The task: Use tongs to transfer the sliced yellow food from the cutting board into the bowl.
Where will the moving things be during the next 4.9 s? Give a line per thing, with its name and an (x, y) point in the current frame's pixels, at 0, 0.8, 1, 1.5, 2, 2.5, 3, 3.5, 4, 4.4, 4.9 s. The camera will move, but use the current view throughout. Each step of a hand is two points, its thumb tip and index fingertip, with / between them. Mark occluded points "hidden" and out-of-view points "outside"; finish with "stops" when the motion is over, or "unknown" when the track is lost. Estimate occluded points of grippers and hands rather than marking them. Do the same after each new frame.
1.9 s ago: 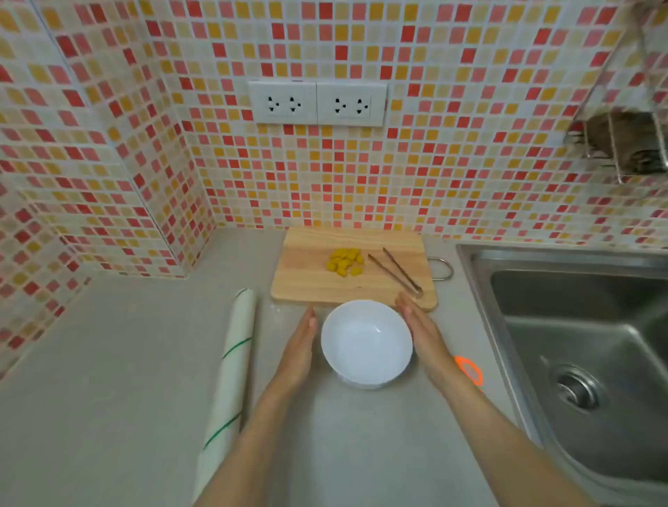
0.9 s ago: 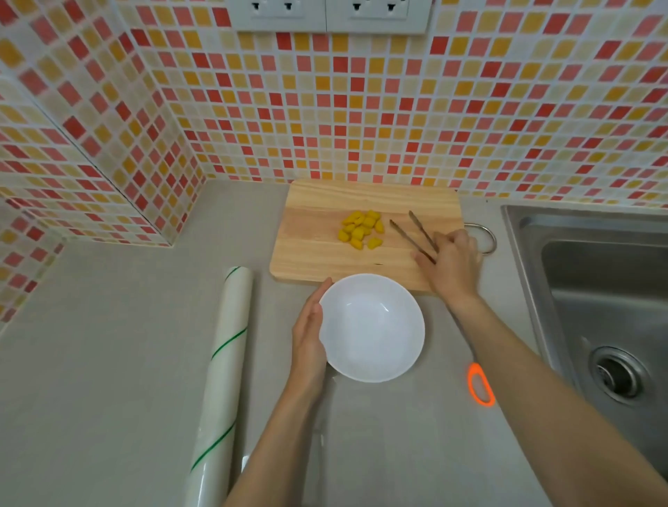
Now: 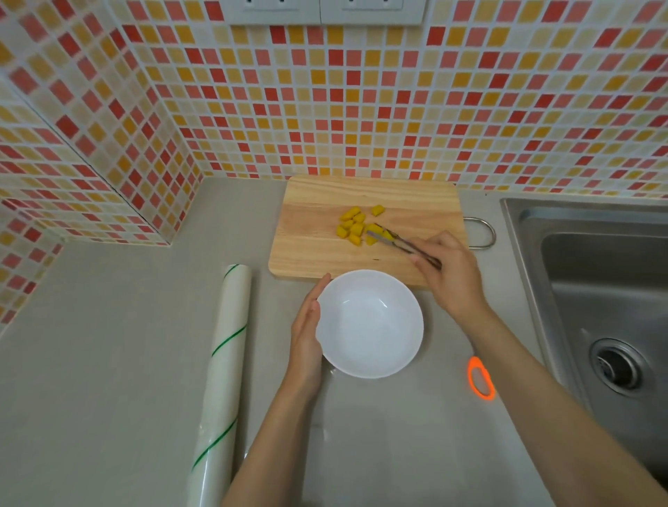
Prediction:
metal tongs: (405, 246) (390, 239) (389, 234) (402, 308) (409, 249) (384, 249) (411, 301) (427, 235) (398, 224) (412, 307) (398, 253)
yellow food piece: (375, 229) (358, 341) stops
yellow food piece: (386, 235) (385, 362) stops
yellow food piece: hidden hidden (362, 224) (358, 304) (345, 313) stops
yellow food piece: hidden hidden hidden (353, 246) (353, 246) (349, 242) (369, 313) (382, 328) stops
yellow food piece: (376, 239) (376, 239) (376, 239) (376, 239) (376, 239) (366, 242) (380, 298) (383, 310) stops
yellow food piece: (377, 210) (377, 210) (377, 210) (377, 210) (377, 210) (377, 210) (377, 210) (377, 210) (373, 211) (381, 296) (386, 353)
left hand: (319, 297)/(332, 277) (323, 303)/(336, 285) (324, 299)/(337, 281) (321, 296)/(334, 277) (326, 304)/(339, 286) (320, 300)/(335, 283) (322, 301)/(337, 284) (326, 304)/(341, 287) (320, 298)/(335, 281) (321, 296)/(335, 280) (328, 298)/(341, 280)
right hand: (412, 253)/(408, 235) (396, 246)/(393, 233) (393, 237)/(388, 229) (411, 320)/(397, 295) (413, 258)/(409, 234) (388, 252)/(382, 240) (415, 311)/(408, 281) (426, 245)/(425, 234) (402, 226)/(400, 221) (420, 318)/(412, 292) (397, 260)/(397, 236)

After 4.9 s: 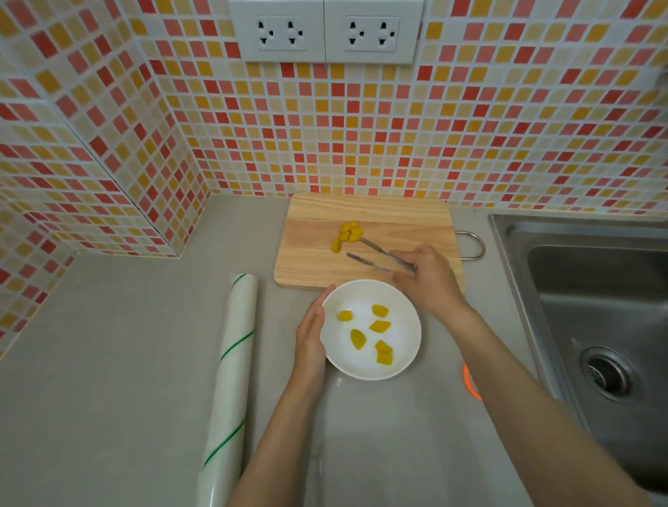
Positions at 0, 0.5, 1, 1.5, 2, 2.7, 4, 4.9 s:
metal tongs: (388, 261) (353, 251) (376, 331) (403, 267) (369, 241) (398, 302) (342, 228) (417, 297)
yellow food piece: (336, 246) (331, 247) (342, 328) (365, 363) stops
right hand: (387, 270)/(387, 248) (362, 259)/(353, 253) (383, 341)/(372, 319) (403, 280)/(401, 258) (371, 248)/(368, 247) (401, 318)/(393, 288) (351, 237)/(348, 224) (419, 318)/(415, 283)

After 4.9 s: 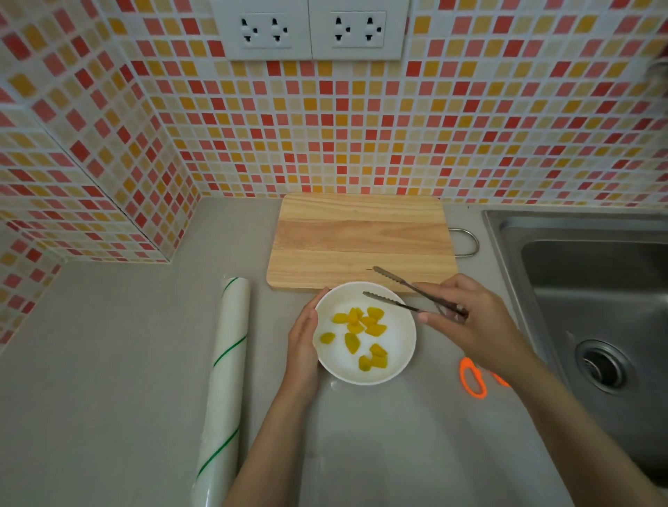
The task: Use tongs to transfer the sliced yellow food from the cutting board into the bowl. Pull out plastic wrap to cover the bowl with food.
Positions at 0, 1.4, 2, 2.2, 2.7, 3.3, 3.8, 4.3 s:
metal tongs: (415, 297) (400, 340) (406, 247) (405, 252) (414, 265) stops
plastic wrap roll with green stripe: (223, 393) (223, 393) (223, 393) (223, 393) (223, 393) (211, 409) (224, 374) (289, 346)
left hand: (317, 308)/(331, 293) (314, 309)/(328, 293) (318, 309)/(333, 294) (317, 310)/(330, 294) (273, 286)/(290, 268) (195, 373)/(209, 346) (246, 336)/(234, 291) (306, 319)/(260, 255)
right hand: (418, 316)/(413, 281) (399, 337)/(384, 313) (408, 256)/(412, 250) (408, 263)/(414, 253) (365, 254)/(385, 214) (219, 397)/(234, 355) (266, 312)/(254, 307) (339, 283)/(329, 299)

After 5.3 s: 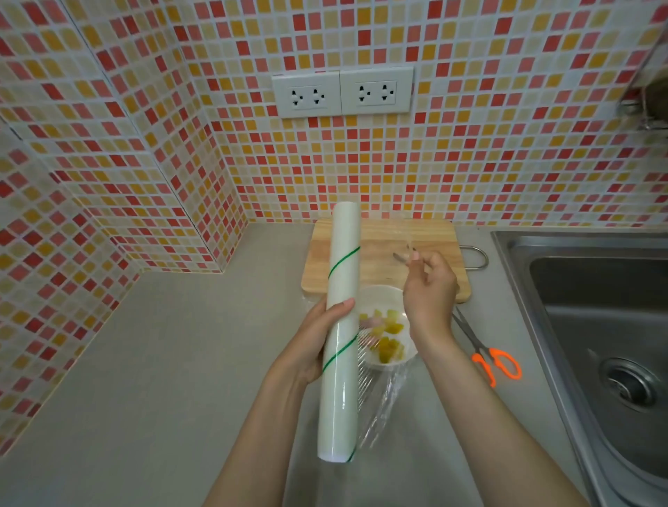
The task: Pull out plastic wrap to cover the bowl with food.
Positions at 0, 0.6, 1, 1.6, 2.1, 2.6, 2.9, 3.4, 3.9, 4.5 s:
plastic wrap roll with green stripe: (341, 329) (334, 325) (328, 326) (324, 335) (326, 337) (325, 338) (326, 340) (320, 339) (311, 333) (303, 341)
left hand: (360, 310)/(363, 301) (349, 289)/(329, 254) (335, 291)/(334, 262) (334, 307)/(333, 283) (338, 309)/(335, 286) (336, 307)/(331, 286) (336, 308)/(332, 286) (330, 307)/(327, 285) (324, 314)/(294, 277) (313, 313)/(298, 294)
right hand: (418, 251)/(407, 260) (443, 264)/(436, 275) (447, 284)/(442, 291) (419, 304)/(414, 311) (429, 305)/(432, 298) (430, 274)/(393, 278) (436, 278)/(410, 280) (364, 350)/(392, 278) (369, 351)/(394, 279) (375, 335)/(389, 276)

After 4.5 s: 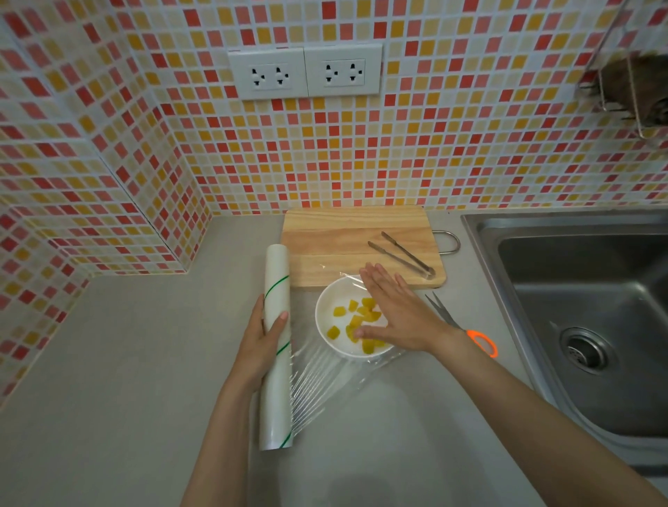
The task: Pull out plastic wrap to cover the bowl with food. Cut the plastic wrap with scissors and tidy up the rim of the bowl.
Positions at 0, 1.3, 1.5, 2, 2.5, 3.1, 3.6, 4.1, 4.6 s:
plastic wrap roll with green stripe: (277, 343) (279, 345) (278, 347) (278, 347) (276, 349) (267, 349) (261, 352) (253, 350) (248, 354)
orange-handled scissors: (458, 330) (362, 465) (338, 436) (330, 415) (316, 395) (296, 365) (284, 352) (275, 322) (274, 305)
left hand: (286, 311)/(268, 292) (285, 314)/(270, 298) (285, 315)/(268, 299) (282, 315)/(268, 298) (278, 317)/(266, 300) (269, 316)/(270, 299) (264, 317)/(264, 299) (258, 315)/(263, 298) (254, 319)/(259, 299)
right hand: (353, 329)/(362, 267) (344, 490)/(355, 479) (319, 451)/(330, 455) (302, 428)/(329, 434) (288, 398)/(317, 416) (269, 360)/(292, 383) (262, 341)/(279, 370) (259, 308)/(272, 341) (261, 283)/(272, 319)

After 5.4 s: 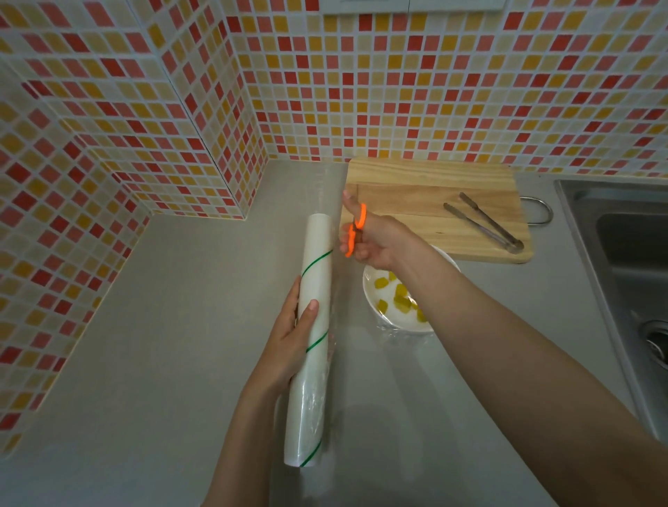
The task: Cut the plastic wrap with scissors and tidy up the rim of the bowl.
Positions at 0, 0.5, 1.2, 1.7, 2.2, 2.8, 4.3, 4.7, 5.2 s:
white bowl: (413, 287) (413, 287) (413, 287) (421, 290) (422, 307) (419, 309) (419, 308) (427, 311) (427, 301)
orange-handled scissors: (356, 217) (530, 293) (524, 310) (531, 312) stops
clear plastic wrap sheet: (409, 291) (409, 291) (409, 291) (415, 291) (415, 306) (414, 308) (414, 310) (421, 311) (422, 300)
left hand: (314, 300)/(303, 272) (315, 301)/(292, 267) (365, 272)/(341, 252) (372, 265)/(376, 277) (387, 269)/(389, 275) (395, 265)/(379, 264) (358, 265)/(366, 248) (380, 315)/(367, 295) (363, 295)/(345, 277)
right hand: (335, 190)/(344, 228) (524, 308)/(534, 305) (535, 323)/(533, 319) (453, 278)/(453, 264) (457, 335)/(478, 303) (435, 349)/(477, 321) (488, 261)/(435, 264) (501, 295)/(482, 274) (500, 320)/(476, 297)

